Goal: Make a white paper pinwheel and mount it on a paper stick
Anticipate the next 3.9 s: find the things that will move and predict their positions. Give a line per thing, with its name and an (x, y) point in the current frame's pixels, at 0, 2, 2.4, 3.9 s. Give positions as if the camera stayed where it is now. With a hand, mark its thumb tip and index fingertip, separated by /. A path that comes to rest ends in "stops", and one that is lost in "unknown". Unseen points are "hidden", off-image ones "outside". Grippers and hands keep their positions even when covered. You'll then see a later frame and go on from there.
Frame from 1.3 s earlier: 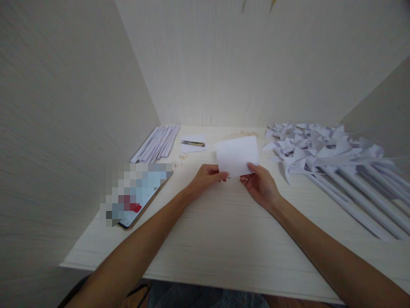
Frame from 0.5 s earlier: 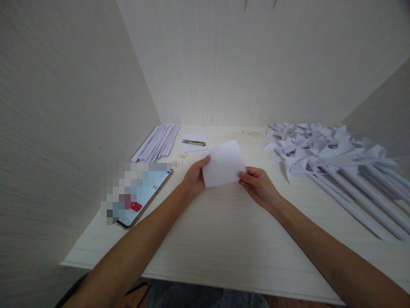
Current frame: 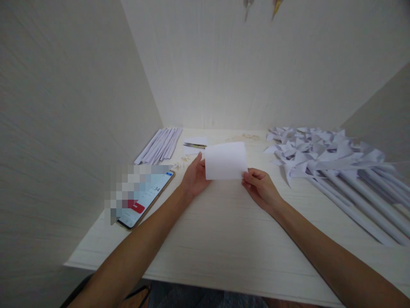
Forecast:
creased white paper square: (225, 162) (219, 157) (216, 152) (227, 139)
small thread snips: (195, 145) hidden hidden (256, 173)
left hand: (203, 153)/(213, 158) (216, 165)/(217, 161) (213, 160)/(214, 157) (235, 154)/(232, 156)

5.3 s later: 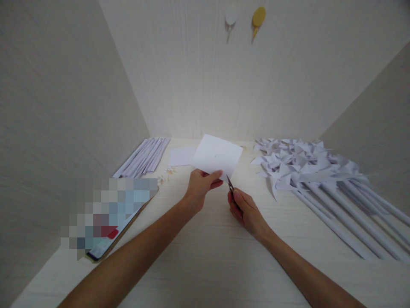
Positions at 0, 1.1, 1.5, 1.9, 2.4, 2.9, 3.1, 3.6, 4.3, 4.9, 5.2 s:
creased white paper square: (217, 156) (216, 157) (217, 156) (218, 156) (219, 155) (219, 156) (219, 157) (217, 156) (221, 158) (224, 161) (223, 161)

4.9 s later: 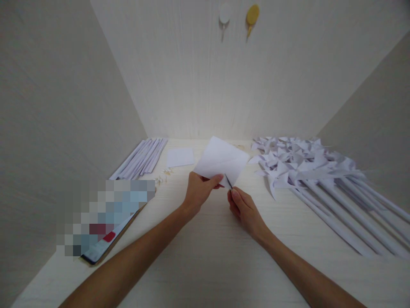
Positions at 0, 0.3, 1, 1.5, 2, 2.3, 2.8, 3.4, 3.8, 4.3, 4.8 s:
creased white paper square: (221, 161) (220, 161) (220, 161) (222, 164) (223, 165) (222, 165) (222, 166) (223, 166) (223, 168) (203, 157) (215, 169)
left hand: (226, 175)/(223, 176) (225, 175)/(223, 175) (226, 176)/(223, 174) (227, 178)/(225, 179) (228, 180)/(225, 181) (225, 177)/(223, 174) (224, 175)/(220, 174) (225, 177)/(221, 176) (227, 178)/(222, 177) (207, 165)/(200, 160) (214, 171)/(211, 168)
right hand: (231, 189)/(231, 204) (231, 189)/(232, 204) (231, 189)/(233, 204) (231, 189)/(232, 203) (231, 189)/(232, 204) (231, 189)/(232, 204) (231, 189)/(232, 204) (231, 189)/(231, 204) (230, 189)/(231, 203) (234, 188)/(230, 201) (236, 184)/(227, 187)

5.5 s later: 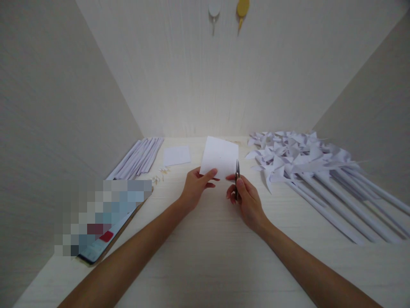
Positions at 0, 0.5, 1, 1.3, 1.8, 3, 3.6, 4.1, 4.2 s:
creased white paper square: (220, 158) (210, 162) (205, 151) (204, 152) (207, 153) stops
small thread snips: (238, 180) (231, 183) (228, 186) stops
left hand: (218, 169)/(216, 170) (211, 167)/(208, 167) (210, 159)/(208, 159) (208, 159)/(208, 160) (210, 160)/(211, 162) stops
right hand: (237, 177)/(227, 180) (230, 183)/(221, 185) (229, 184)/(222, 193) (228, 183)/(221, 193) (226, 185)/(221, 196) stops

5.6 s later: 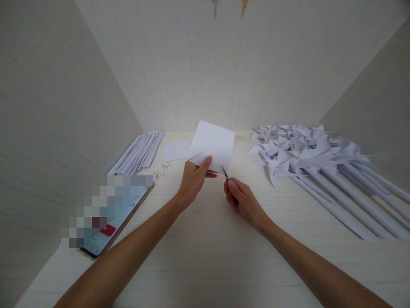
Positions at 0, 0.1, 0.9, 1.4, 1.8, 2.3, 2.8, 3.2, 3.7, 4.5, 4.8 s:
creased white paper square: (211, 146) (211, 146) (212, 146) (213, 145) (216, 148) (218, 149) (217, 150) (219, 150) (219, 153) stops
left hand: (214, 155)/(215, 159) (214, 155)/(215, 159) (215, 156)/(215, 160) (217, 158)/(215, 159) (220, 163)/(218, 165) (222, 164)/(219, 168) (222, 165)/(219, 167) (223, 166)/(220, 170) (224, 168)/(222, 174) (221, 164)/(216, 163) (222, 164)/(217, 167)

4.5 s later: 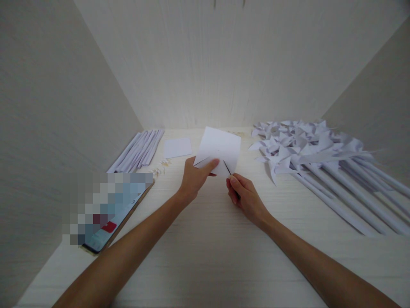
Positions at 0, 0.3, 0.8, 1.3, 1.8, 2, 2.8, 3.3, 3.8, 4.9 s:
creased white paper square: (218, 151) (220, 150) (221, 152) (220, 153) (222, 154) (223, 154) (223, 157) (206, 148) (214, 153) (207, 149)
left hand: (221, 160)/(217, 160) (222, 161)/(218, 163) (223, 163)/(219, 166) (223, 163)/(219, 165) (224, 164)/(220, 167) (225, 165)/(221, 168) (225, 165)/(220, 168) (209, 151)/(204, 148) (218, 162)/(213, 165) (214, 157)/(211, 152)
right hand: (228, 175)/(229, 189) (229, 176)/(229, 188) (229, 175)/(229, 188) (229, 176)/(230, 188) (229, 175)/(230, 188) (229, 175)/(230, 188) (229, 175)/(230, 188) (233, 174)/(227, 183) (229, 177)/(225, 182) (229, 177)/(222, 176)

